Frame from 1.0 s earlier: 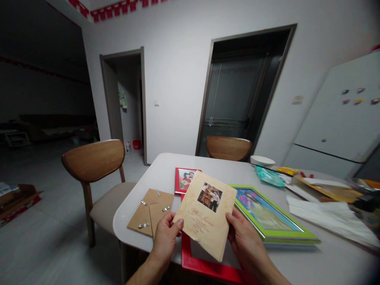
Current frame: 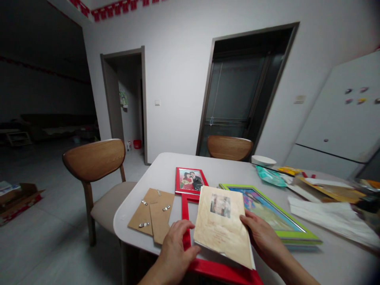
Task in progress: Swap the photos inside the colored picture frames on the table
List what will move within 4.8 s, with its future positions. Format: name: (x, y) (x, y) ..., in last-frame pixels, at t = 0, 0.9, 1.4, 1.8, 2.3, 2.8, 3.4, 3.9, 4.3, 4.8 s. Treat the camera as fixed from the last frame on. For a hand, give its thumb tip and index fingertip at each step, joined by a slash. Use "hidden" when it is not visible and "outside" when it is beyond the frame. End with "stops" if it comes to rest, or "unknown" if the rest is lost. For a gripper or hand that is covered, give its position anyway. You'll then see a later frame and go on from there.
beige printed paper insert with photo: (221, 224) (217, 228) (215, 228) (214, 227) (212, 227) (210, 229) (210, 229) (210, 229) (210, 229) (195, 218)
left hand: (194, 248)/(196, 228) (205, 275)/(199, 234) (207, 273)/(202, 238) (206, 274)/(204, 239) (209, 275)/(204, 242) (208, 276)/(205, 248) (208, 275)/(204, 248) (207, 275)/(204, 247) (207, 276)/(203, 247) (158, 238)/(156, 214)
right hand: (236, 215)/(228, 203) (229, 221)/(218, 210) (225, 220)/(215, 212) (225, 220)/(216, 214) (222, 218)/(218, 222) (223, 219)/(227, 226) (222, 219)/(227, 226) (222, 219)/(226, 226) (221, 221)/(226, 225) (184, 220)/(184, 212)

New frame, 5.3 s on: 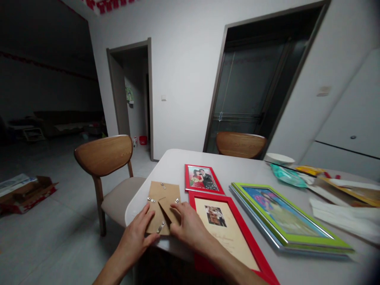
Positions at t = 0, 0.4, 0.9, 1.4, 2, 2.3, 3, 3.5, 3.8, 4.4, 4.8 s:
brown backing board with stand: (163, 207) (214, 222) (217, 228) (211, 224) (211, 224) (211, 224) (211, 224) (211, 224) (211, 224) (217, 224) hidden
red frame with purple photo: (223, 231) (223, 231) (223, 231) (223, 231) (223, 231) (223, 231) (223, 231) (223, 231) (223, 231) (225, 226) (302, 213)
left hand: (155, 232)/(155, 211) (211, 256)/(204, 225) (214, 263)/(213, 246) (209, 277)/(205, 250) (204, 272)/(203, 250) (207, 273)/(204, 249) (208, 274)/(202, 251) (207, 273)/(202, 250) (208, 274)/(202, 243) (217, 274)/(219, 248) (256, 231)/(248, 226)
right hand: (175, 224)/(171, 206) (235, 238)/(223, 224) (237, 253)/(225, 237) (220, 260)/(209, 248) (225, 268)/(212, 243) (226, 225)/(223, 223) (207, 218)/(201, 217) (197, 211)/(194, 215) (204, 198)/(204, 201) (227, 194)/(222, 195) (245, 223)/(230, 215)

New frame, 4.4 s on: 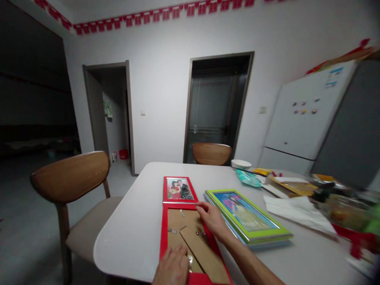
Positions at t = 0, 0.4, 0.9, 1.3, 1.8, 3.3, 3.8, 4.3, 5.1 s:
red frame with purple photo: (187, 237) (206, 211) (250, 206) (244, 206) (239, 193) (241, 197) stops
red frame with couple photo: (179, 189) (179, 189) (179, 189) (179, 189) (179, 189) (181, 224) (197, 232) (204, 238) (205, 242)
left hand: outside/(193, 261) (213, 236)/(208, 232) (242, 216)/(231, 198) (244, 218)/(231, 205) (217, 194)/(207, 185) (195, 252)/(179, 223) unknown
right hand: (198, 204)/(195, 205) (210, 229)/(199, 224) (262, 199)/(258, 193) (265, 206)/(264, 204) (261, 200)/(261, 195) (211, 254)/(205, 226) outside/(213, 264) (218, 272)/(212, 254) (220, 253)/(215, 241)

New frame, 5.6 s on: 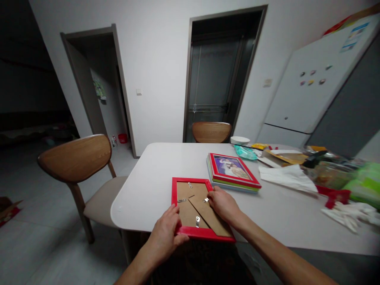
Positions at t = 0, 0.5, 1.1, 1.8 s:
right hand: (209, 198)/(207, 200) (199, 220)/(192, 220) (183, 201)/(181, 202) (183, 191)/(183, 191)

